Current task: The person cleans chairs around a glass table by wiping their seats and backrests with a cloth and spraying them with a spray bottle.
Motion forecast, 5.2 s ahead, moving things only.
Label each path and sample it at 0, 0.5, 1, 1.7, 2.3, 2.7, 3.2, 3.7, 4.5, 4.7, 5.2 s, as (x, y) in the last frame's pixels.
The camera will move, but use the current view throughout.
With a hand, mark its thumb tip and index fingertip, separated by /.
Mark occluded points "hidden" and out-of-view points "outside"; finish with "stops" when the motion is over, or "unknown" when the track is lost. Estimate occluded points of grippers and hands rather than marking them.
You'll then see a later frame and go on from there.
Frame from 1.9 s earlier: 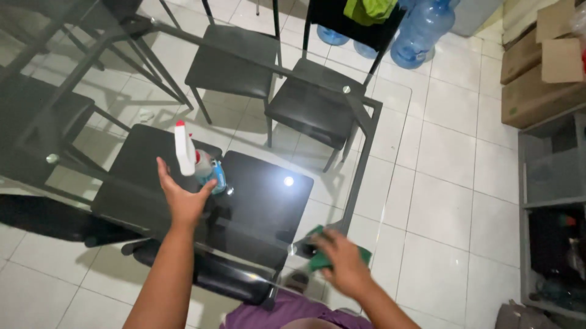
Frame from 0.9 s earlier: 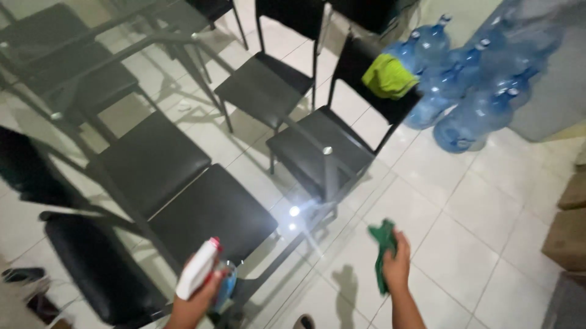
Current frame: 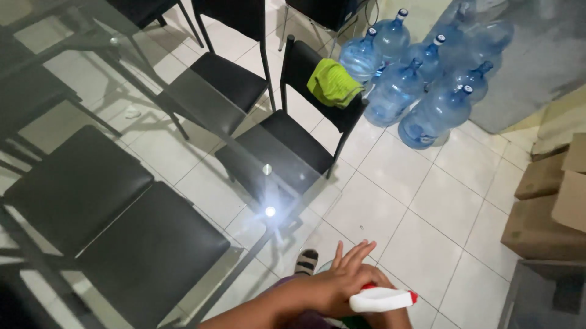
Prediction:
spray bottle with blue liquid and white-red trigger: (362, 291) (408, 202) (473, 141) (431, 60) outside outside (385, 7) (417, 95) outside outside outside
dark green cloth: (353, 323) (397, 223) (471, 160) (436, 75) (404, 9) outside (374, 9) (356, 85) outside outside outside
lime green cloth: (333, 84) (333, 84) (314, 97) (332, 56) outside outside outside outside outside outside hidden
black padded chair: (275, 157) (275, 157) (275, 157) (275, 157) (275, 157) (275, 157) (275, 157) (273, 153) (267, 174) stops
left hand: (364, 313)/(381, 282) (331, 132)/(323, 124) (314, 109)/(311, 116) (339, 57)/(325, 57) outside outside (381, 3)/(369, 1) (407, 91)/(394, 101) outside outside outside
right hand: (352, 297)/(354, 275) (401, 210)/(405, 192) (466, 146)/(466, 130) (432, 66)/(424, 53) (397, 3)/outside outside (373, 21)/(351, 27) (352, 94)/(341, 99) outside outside outside

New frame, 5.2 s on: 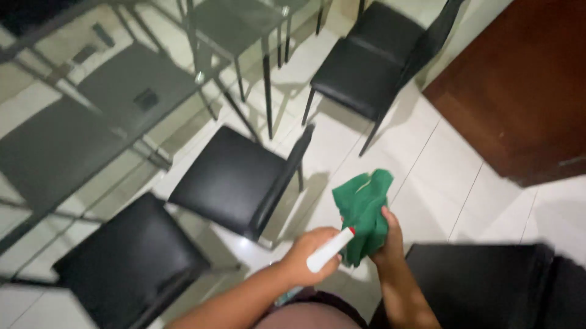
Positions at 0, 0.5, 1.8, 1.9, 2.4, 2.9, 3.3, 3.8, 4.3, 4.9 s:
spray bottle with blue liquid and white-red trigger: (320, 258) (370, 120) (427, 31) (432, 30) (458, 29) (395, 7) outside outside outside outside
dark green cloth: (363, 215) (395, 125) (474, 94) (493, 105) (539, 124) (474, 45) (464, 27) (469, 31) (482, 29) outside
black padded chair: (359, 79) (359, 79) (371, 126) (380, 136) (405, 148) (407, 132) stops
black padded chair: (389, 32) (389, 32) (389, 32) (389, 32) (389, 32) (389, 32) (389, 32) (395, 36) (390, 44) (396, 27)
left hand: (336, 257)/(343, 241) (385, 117)/(385, 98) (440, 31)/(436, 18) (445, 31)/(441, 18) (469, 32)/(470, 18) (406, 9)/outside outside outside outside outside
right hand: (385, 209)/(360, 199) (413, 110)/(396, 107) (465, 106)/(479, 101) (482, 117)/(495, 113) (523, 131)/(540, 129) (467, 48)/(478, 46) (454, 20)/(479, 27) (461, 29)/(477, 25) (473, 28)/(484, 25) outside

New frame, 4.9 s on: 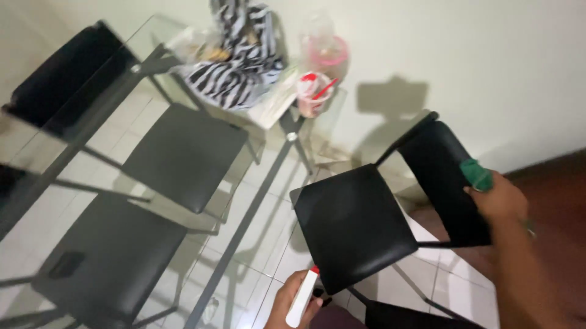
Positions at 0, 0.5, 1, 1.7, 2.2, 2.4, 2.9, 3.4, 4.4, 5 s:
spray bottle with blue liquid and white-red trigger: (302, 300) (305, 307) (346, 280) (406, 275) (400, 260) (395, 251) (383, 239) (381, 243) (230, 230) (227, 234)
dark green cloth: (481, 181) (415, 153) (415, 153) (440, 163) (433, 154) (427, 153) (435, 168) (430, 160) (340, 226) (409, 149)
black padded chair: (354, 227) (324, 227) (328, 226) (325, 224) (322, 218) stops
left hand: (319, 300)/(317, 275) (317, 305)/(310, 282) (359, 278)/(351, 260) (419, 248)/(416, 239) (414, 227)/(407, 218) (406, 221)/(398, 210) (393, 207)/(387, 197) (388, 216)/(383, 202) (226, 202)/(202, 198) (347, 238)/(334, 207)
right hand: (462, 189)/(480, 173) (405, 164)/(412, 149) (410, 163)/(413, 145) (438, 160)/(429, 150) (434, 154)/(438, 144) (427, 156)/(430, 146) (430, 172)/(435, 159) (426, 164)/(433, 151) (334, 228)/(333, 215) (398, 170)/(390, 151)

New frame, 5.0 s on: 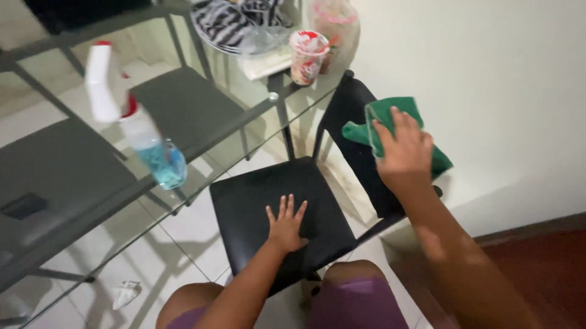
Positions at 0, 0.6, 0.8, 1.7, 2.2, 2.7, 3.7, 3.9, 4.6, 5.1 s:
dark green cloth: (398, 133) (366, 184) (381, 125) (371, 111) (417, 183) (363, 111) (363, 108) (351, 122) (401, 220) (387, 230)
left hand: (303, 244)/(300, 202) (291, 258)/(294, 218) (290, 260)/(294, 220) (292, 258)/(293, 219) (292, 258)/(293, 219) (292, 260)/(293, 221) (294, 259)/(294, 220) (293, 258)/(293, 221) (279, 262)/(281, 231) (311, 213)/(309, 190)
right hand: (380, 158)/(375, 130) (345, 182)/(339, 177) (353, 138)/(349, 131) (361, 119)/(357, 102) (413, 194)/(407, 169) (340, 115)/(342, 106) (334, 110)/(337, 105) (329, 125)/(332, 120) (366, 213)/(361, 207) (362, 232)/(360, 223)

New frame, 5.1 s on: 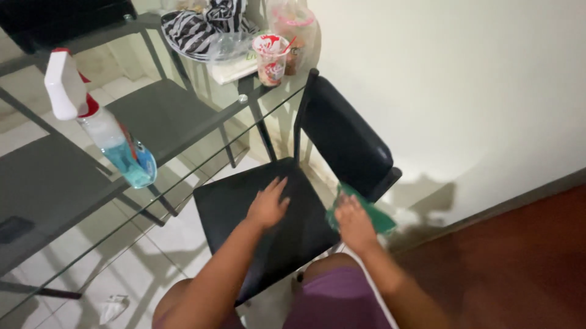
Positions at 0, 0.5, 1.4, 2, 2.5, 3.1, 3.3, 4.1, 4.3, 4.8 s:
dark green cloth: (362, 212) (388, 168) (379, 191) (391, 174) (393, 186) (394, 197) (400, 186) (380, 178) (358, 210) (389, 171)
left hand: (289, 202)/(286, 180) (372, 156)/(388, 134) (362, 160)/(385, 136) stops
right hand: (338, 216)/(337, 208) (378, 184)/(385, 174) (365, 201)/(381, 196) (388, 161)/(398, 155) (395, 170)/(406, 159) (400, 178)/(408, 168) (393, 188)/(422, 170) (369, 195)/(384, 183) (351, 219)/(360, 204) (376, 185)/(404, 173)

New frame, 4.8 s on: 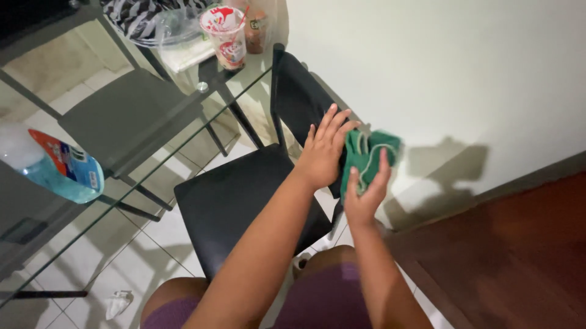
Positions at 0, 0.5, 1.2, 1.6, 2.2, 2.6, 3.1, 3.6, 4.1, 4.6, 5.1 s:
dark green cloth: (368, 160) (379, 198) (344, 114) (315, 79) (305, 146) (331, 132) (340, 113) (316, 191) (339, 188) (361, 184) (283, 231)
left hand: (335, 152)/(355, 123) (329, 158)/(355, 116) (259, 242)/(262, 201) (261, 243)/(264, 201) (262, 242)/(263, 201) (264, 241)/(265, 201) (260, 241)/(262, 201) (261, 242)/(263, 203) (261, 243)/(264, 203) (259, 240)/(261, 207) (274, 215)/(275, 191)
right hand: (355, 177)/(385, 162) (372, 204)/(394, 193) (319, 103)/(324, 68) (289, 81)/(285, 57) (274, 145)/(270, 140) (303, 135)/(299, 125) (308, 108)/(300, 97) (303, 190)/(289, 173) (322, 186)/(311, 171) (343, 187)/(334, 166) (287, 214)/(295, 193)

